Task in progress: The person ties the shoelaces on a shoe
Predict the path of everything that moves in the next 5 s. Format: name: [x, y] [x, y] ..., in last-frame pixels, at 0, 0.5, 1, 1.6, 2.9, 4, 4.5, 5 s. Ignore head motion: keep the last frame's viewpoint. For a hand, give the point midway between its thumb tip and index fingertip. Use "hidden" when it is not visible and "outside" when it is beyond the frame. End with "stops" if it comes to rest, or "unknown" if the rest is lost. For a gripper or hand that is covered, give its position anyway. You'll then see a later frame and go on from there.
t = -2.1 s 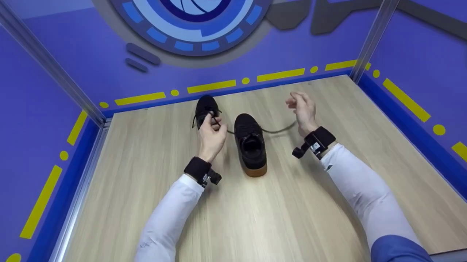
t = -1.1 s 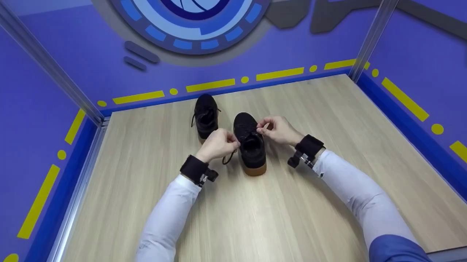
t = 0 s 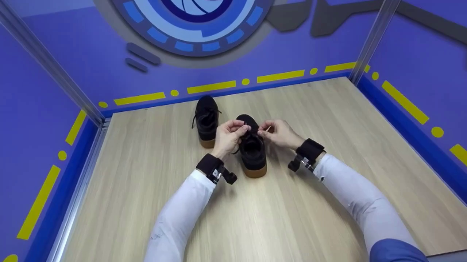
right hand: [262, 136] [264, 138] [266, 130] [262, 110] [220, 124] [252, 128] stops

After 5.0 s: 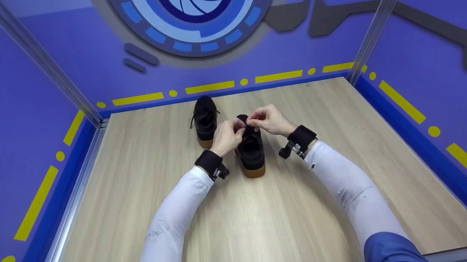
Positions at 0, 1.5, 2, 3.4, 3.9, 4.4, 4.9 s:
left hand: [247, 131] [247, 147] [266, 146] [251, 130] stops
right hand: [250, 126] [249, 129] [250, 128] [250, 130] [251, 137] [252, 133] [252, 130]

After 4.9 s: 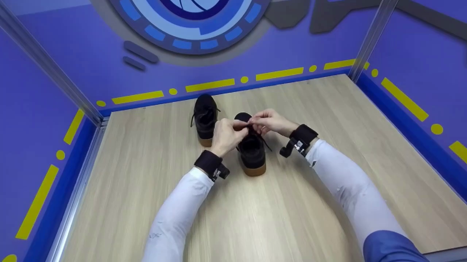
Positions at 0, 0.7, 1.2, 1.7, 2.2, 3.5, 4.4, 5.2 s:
black shoe with tan sole: [250, 144] [250, 144] [250, 144] [250, 144] [250, 144] [250, 144] [251, 143] [248, 133]
left hand: [250, 129] [252, 127] [251, 128] [250, 129] [248, 130] [244, 143] [247, 144] [245, 135]
right hand: [252, 129] [253, 129] [253, 126] [251, 128] [255, 126] [260, 133] [261, 139] [258, 129]

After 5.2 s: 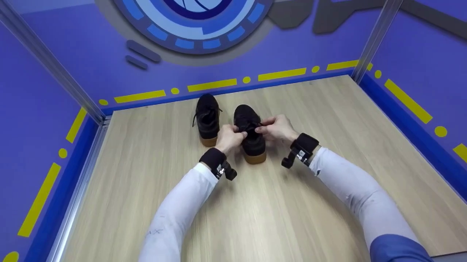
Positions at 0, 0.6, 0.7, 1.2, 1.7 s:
black shoe with tan sole: [250, 133] [249, 122] [248, 120] [247, 116] hidden
black shoelace: [248, 124] [247, 114] [247, 112] [246, 107] hidden
left hand: [246, 135] [244, 123] [244, 121] [242, 116] unknown
right hand: [260, 129] [258, 119] [257, 117] [256, 112] unknown

